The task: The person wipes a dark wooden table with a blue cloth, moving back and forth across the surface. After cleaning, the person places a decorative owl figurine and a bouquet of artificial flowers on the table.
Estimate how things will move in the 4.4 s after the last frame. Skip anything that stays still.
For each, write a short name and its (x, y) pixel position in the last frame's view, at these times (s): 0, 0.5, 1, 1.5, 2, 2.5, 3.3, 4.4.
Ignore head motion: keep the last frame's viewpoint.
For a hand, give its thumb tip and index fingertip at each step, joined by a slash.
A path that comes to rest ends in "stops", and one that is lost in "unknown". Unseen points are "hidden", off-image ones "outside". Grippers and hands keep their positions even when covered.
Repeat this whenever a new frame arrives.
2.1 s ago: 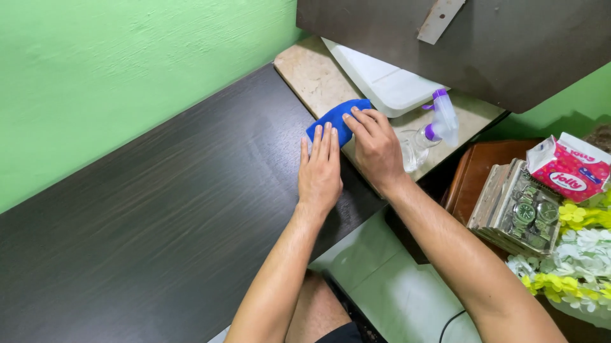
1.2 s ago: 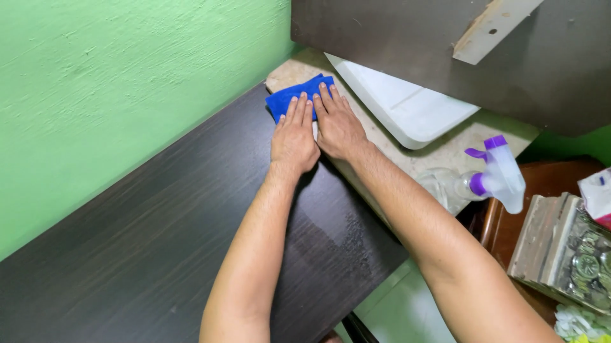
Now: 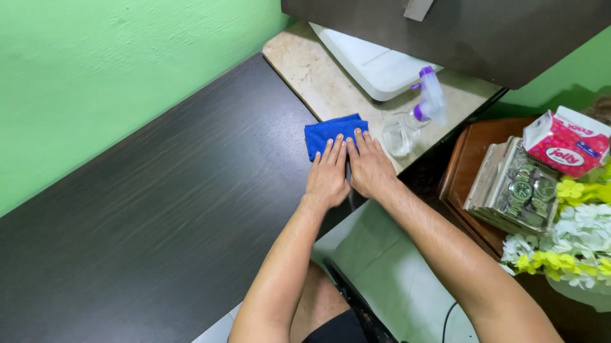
blue cloth: (336, 136) (357, 161) (315, 102) (274, 52) (280, 73) (315, 141) (315, 184) (309, 187)
left hand: (341, 181)/(344, 144) (356, 208)/(364, 168) (314, 143)/(320, 106) (276, 83)/(279, 50) (272, 102)/(282, 76) (287, 198)/(292, 165) (328, 220)/(317, 209) (289, 204)/(288, 199)
right hand: (358, 172)/(349, 139) (375, 195)/(369, 164) (332, 130)/(327, 104) (291, 76)/(286, 49) (299, 90)/(290, 76) (323, 165)/(325, 161) (341, 185)/(323, 163) (337, 195)/(337, 191)

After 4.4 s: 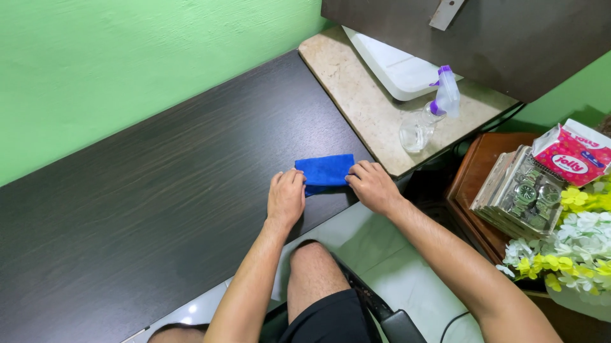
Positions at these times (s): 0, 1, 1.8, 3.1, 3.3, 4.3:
blue cloth: (325, 172) (315, 119) (280, 62) (349, 166) (328, 134) (284, 66)
left hand: (304, 186)/(305, 181) (307, 143)/(312, 129) (272, 87)/(277, 72) (345, 204)/(349, 174) (328, 174)/(328, 144) (293, 105)/(286, 80)
right hand: (350, 183)/(351, 180) (332, 135)/(322, 122) (292, 76)/(285, 65) (365, 181)/(351, 161) (346, 152)/(333, 133) (302, 89)/(290, 72)

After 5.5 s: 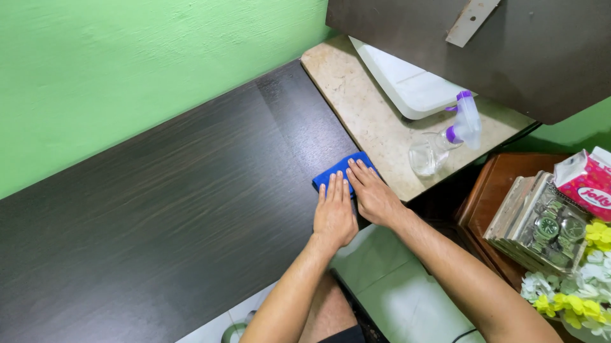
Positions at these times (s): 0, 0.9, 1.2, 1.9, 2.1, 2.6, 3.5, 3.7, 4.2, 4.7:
blue cloth: (345, 175) (281, 86) (283, 124) (304, 202) (301, 200) (293, 204) stops
left hand: (350, 215)/(345, 182) (280, 111)/(278, 88) (282, 155)/(281, 128) (303, 244)/(303, 213) (310, 233)/(310, 211) (406, 234)/(412, 222) outside outside outside outside
right hand: (361, 195)/(347, 171) (290, 99)/(279, 79) (295, 138)/(281, 118) (319, 232)/(305, 206) (317, 238)/(312, 214) (438, 233)/(438, 222) outside outside outside outside

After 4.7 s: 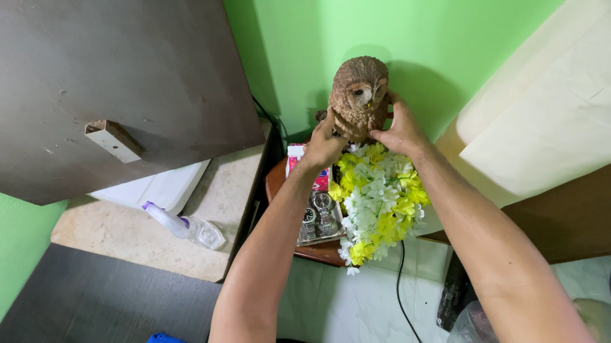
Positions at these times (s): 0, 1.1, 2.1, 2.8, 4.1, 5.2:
brown owl figurine: (359, 105) (361, 110) (361, 112) (338, 62) (17, 222) (41, 209)
left hand: (351, 134)/(335, 106) (349, 143)/(340, 118) (355, 144)/(337, 119) (319, 122)/(286, 64) outside (41, 251)/(17, 240)
right hand: (369, 130)/(384, 91) (369, 138)/(386, 98) (366, 140)/(383, 102) (358, 97)/(367, 24) (15, 254)/outside (63, 221)/(33, 175)

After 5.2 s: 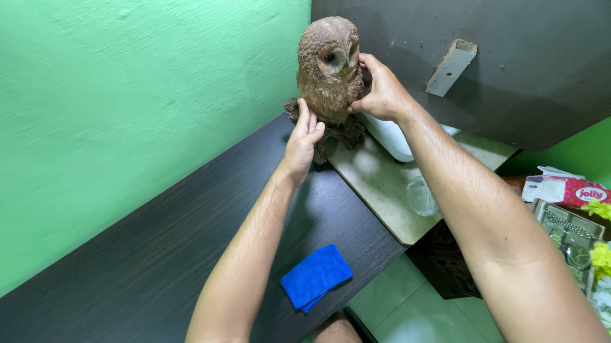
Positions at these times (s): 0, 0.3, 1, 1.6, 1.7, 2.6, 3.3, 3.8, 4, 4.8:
brown owl figurine: (328, 88) (328, 82) (329, 80) (328, 80) (328, 81) (263, 106) (264, 102) (265, 104) (261, 115) (261, 115)
left hand: (323, 125)/(299, 101) (320, 115)/(299, 94) (313, 108)/(294, 90) (316, 106)/(299, 83) (317, 106)/(298, 84) (249, 141)/(231, 115) (248, 135)/(236, 117) (248, 137)/(235, 120) (250, 141)/(236, 124) (323, 228)/(327, 238)
right hand: (345, 110)/(351, 56) (344, 103)/(351, 49) (343, 103)/(360, 41) (347, 102)/(361, 43) (347, 101)/(361, 46) (284, 123)/(281, 70) (285, 117)/(279, 64) (293, 128)/(301, 71) (296, 133)/(301, 76) (379, 230)/(376, 221)

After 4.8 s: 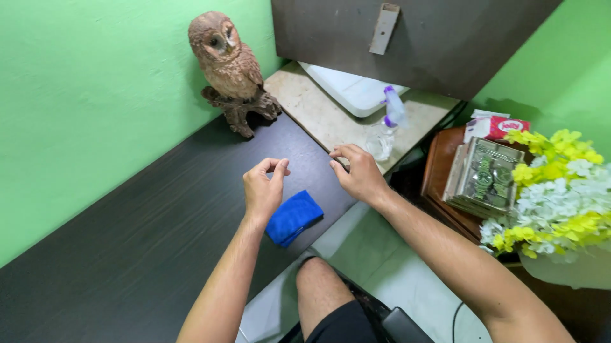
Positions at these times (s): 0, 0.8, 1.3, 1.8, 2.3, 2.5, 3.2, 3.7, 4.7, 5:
yellow and white artificial flower bouquet: (559, 195) (559, 195) (566, 204) (534, 198) (562, 199) outside (406, 121) (297, 85) (299, 82) (303, 79)
left hand: (285, 161)/(289, 169) (517, 203)/(525, 195) (580, 233)/(579, 176) (541, 215)/(538, 183) (558, 211)/(565, 186) (590, 210)/(603, 181) (392, 168)/(390, 129) (297, 111)/(288, 94) (307, 106)/(284, 86) (313, 106)/(290, 95)
right hand: (332, 162)/(331, 156) outside outside (578, 234)/(588, 208) (584, 228)/(605, 211) outside (459, 162)/(464, 130) (330, 100)/(326, 72) (324, 95)/(353, 76) (349, 73)/(337, 90)

